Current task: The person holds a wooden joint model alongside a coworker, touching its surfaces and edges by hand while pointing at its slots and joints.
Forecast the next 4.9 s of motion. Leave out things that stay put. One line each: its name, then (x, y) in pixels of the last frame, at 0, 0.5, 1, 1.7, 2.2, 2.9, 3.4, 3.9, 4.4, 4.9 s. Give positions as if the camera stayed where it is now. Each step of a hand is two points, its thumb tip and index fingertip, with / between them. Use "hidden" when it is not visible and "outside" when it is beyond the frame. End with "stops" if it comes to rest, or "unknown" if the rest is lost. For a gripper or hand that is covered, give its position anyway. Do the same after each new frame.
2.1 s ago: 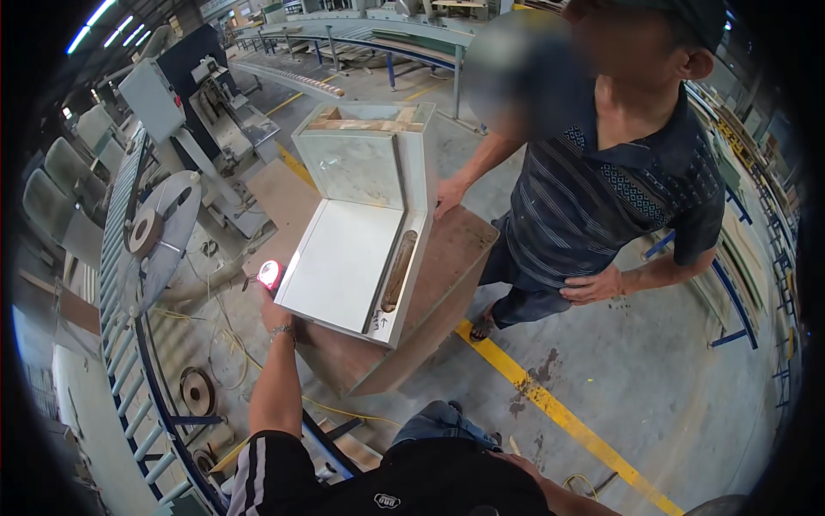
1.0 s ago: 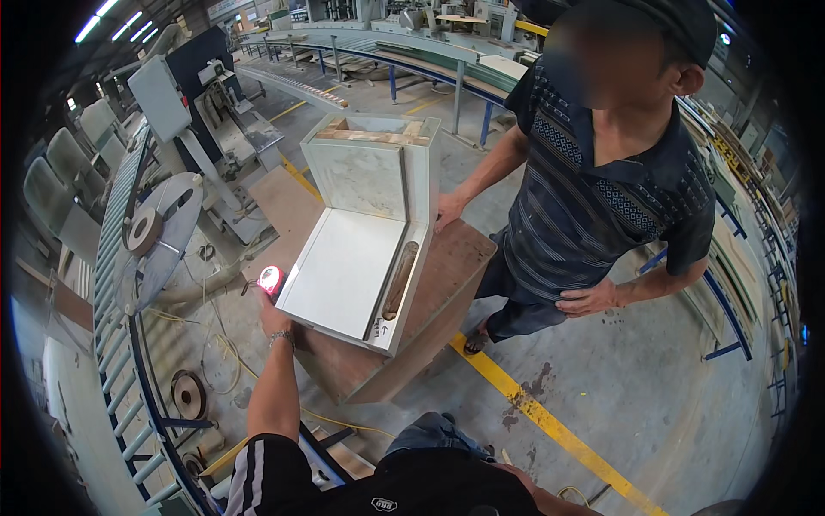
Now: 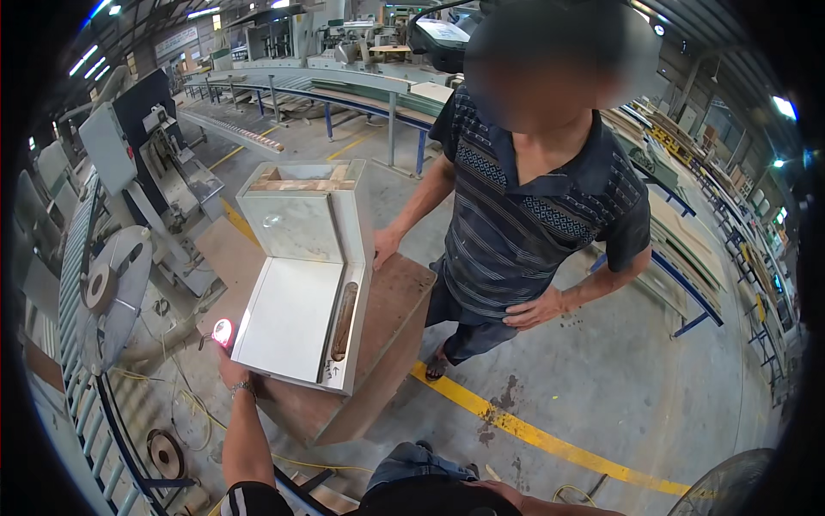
white L-shaped wooden joint model: (309, 273) (309, 273) (309, 274) (324, 294) (330, 301) (351, 299) (354, 296) (359, 296) (348, 301) (368, 290)
left hand: (240, 346)/(221, 340) (240, 346)/(219, 340) (240, 347)/(217, 339) (259, 367)/(231, 361) (266, 375)/(238, 370) (258, 374)/(237, 369) (256, 374)/(240, 370) (258, 371)/(244, 368) (255, 378)/(238, 373) (264, 365)/(250, 360)
right hand: (475, 501)/(463, 490) (475, 499)/(464, 489) (474, 497)/(464, 487) (487, 500)/(479, 492) (482, 451)/(477, 439) (313, 210)/(309, 198) (265, 118)/(262, 129) (275, 95)/(267, 108) (247, 131)/(247, 141) (277, 94)/(286, 113)

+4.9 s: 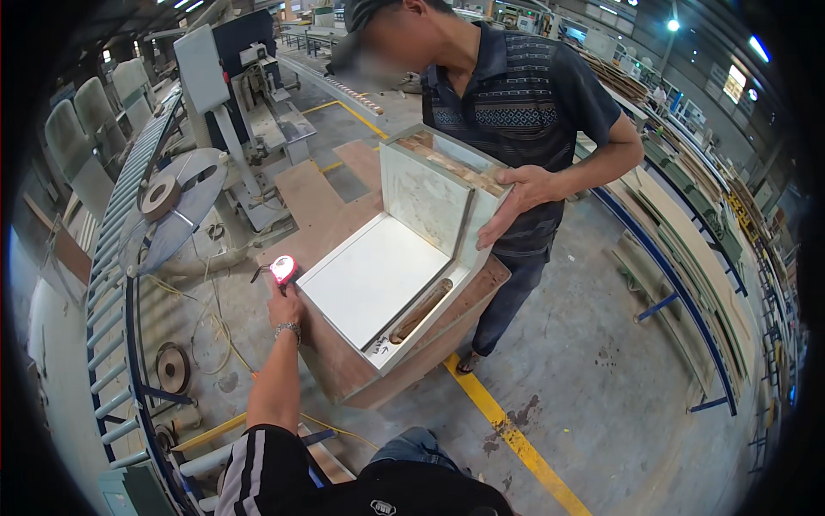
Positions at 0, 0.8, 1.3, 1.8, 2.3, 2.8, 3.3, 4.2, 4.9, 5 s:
white L-shaped wooden joint model: (410, 244) (389, 252) stops
left hand: (290, 284)/(277, 279) (279, 292)/(266, 286) stops
right hand: (375, 39)/(378, 56) (470, 512)/(466, 486) stops

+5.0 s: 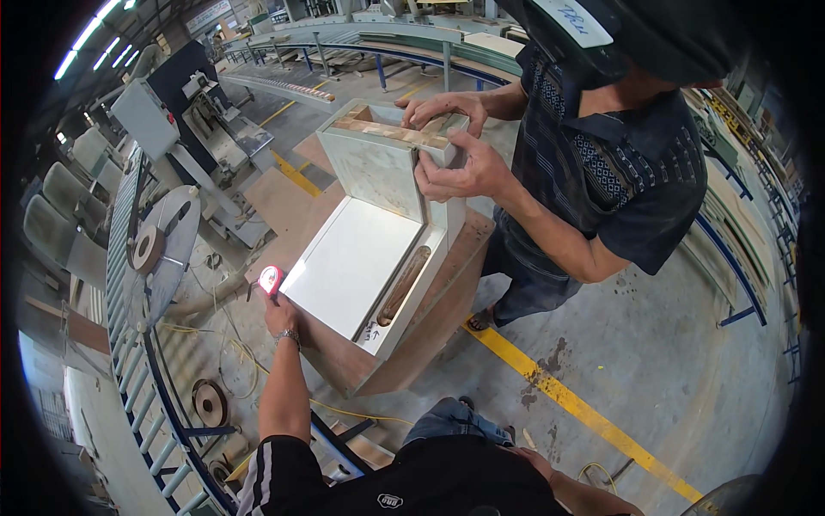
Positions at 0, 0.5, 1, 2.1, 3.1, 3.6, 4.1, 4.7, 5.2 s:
white L-shaped wooden joint model: (380, 226) (385, 225) (379, 225) (382, 225) (384, 227) (389, 226) (394, 242) (410, 260) (406, 266)
left hand: (280, 292)/(267, 287) (282, 292)/(267, 287) (281, 292)/(268, 288) (282, 291)/(269, 286) (283, 292)/(269, 288) (284, 292)/(271, 288) (283, 304)/(273, 297) (282, 313)/(279, 311) (282, 314)/(278, 312)
right hand: (507, 484)/(497, 456) (507, 484)/(498, 456) (507, 484)/(497, 456) (505, 482)/(496, 456) (505, 481)/(497, 455) (510, 477)/(501, 451) (541, 418)/(541, 396) (440, 216)/(443, 200) (461, 181)/(467, 156)

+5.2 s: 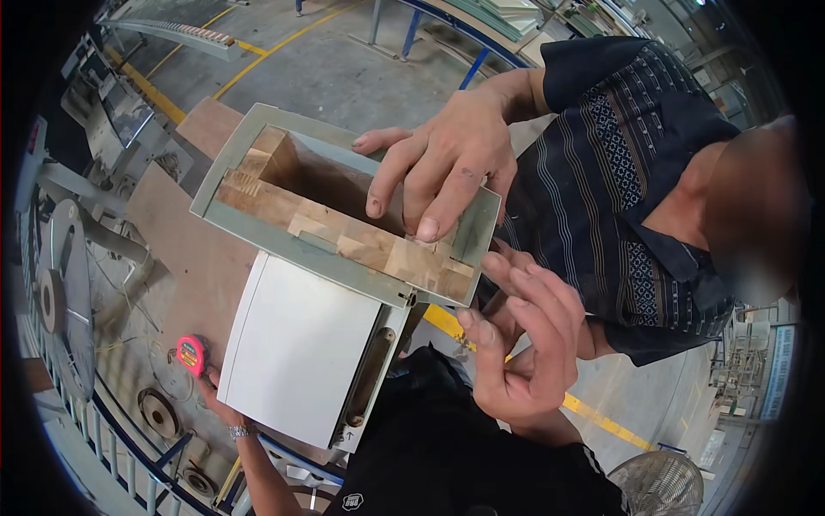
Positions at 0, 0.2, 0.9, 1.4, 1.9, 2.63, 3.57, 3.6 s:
right hand: (485, 313)/(514, 294) (487, 331)/(512, 303) (522, 235)/(528, 199) (491, 225)/(489, 181) (496, 206)/(494, 185) (495, 213)/(496, 185) (426, 276)/(467, 203) (427, 276)/(467, 204)

